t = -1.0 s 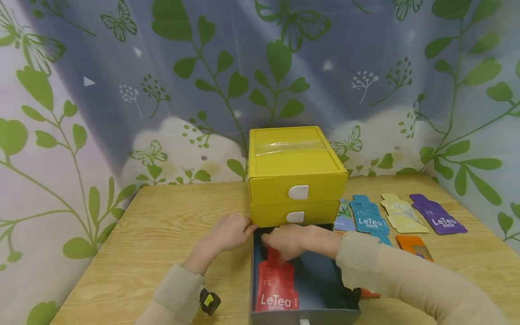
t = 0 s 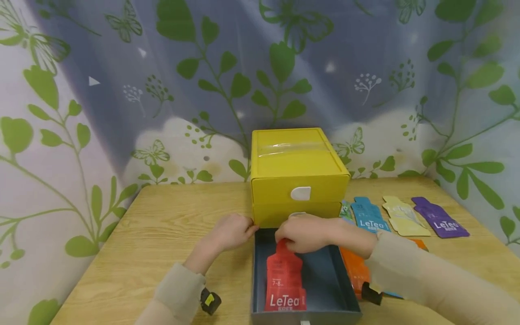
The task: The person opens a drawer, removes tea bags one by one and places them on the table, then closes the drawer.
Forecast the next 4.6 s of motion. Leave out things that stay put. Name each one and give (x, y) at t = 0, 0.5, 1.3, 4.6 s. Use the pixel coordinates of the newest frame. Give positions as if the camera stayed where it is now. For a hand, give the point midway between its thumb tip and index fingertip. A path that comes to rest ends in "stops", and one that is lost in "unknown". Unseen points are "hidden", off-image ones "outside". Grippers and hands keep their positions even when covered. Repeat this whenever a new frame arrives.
red LeTea pouch: (284, 281) (290, 269) (335, 240) (465, 267)
right hand: (283, 242) (297, 233) (338, 202) (434, 231)

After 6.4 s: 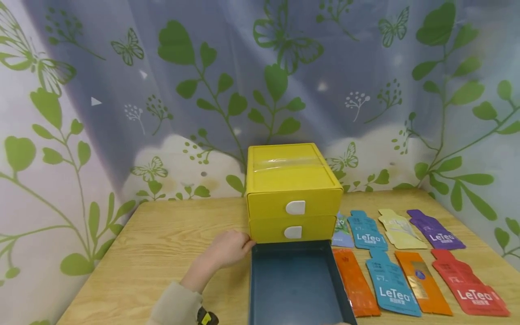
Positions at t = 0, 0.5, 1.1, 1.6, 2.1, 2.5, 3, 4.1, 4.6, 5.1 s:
dark blue drawer: (298, 289) (298, 285) (298, 280) (297, 272) (296, 269) (297, 267) (296, 264) (294, 259) (293, 258) (292, 255)

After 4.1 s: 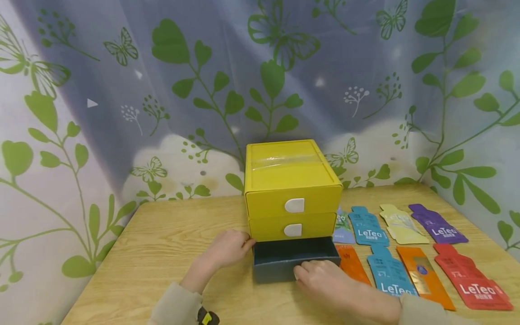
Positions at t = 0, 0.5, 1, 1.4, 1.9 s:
right hand: (297, 274) (296, 268) (295, 261) (293, 259) (292, 254)

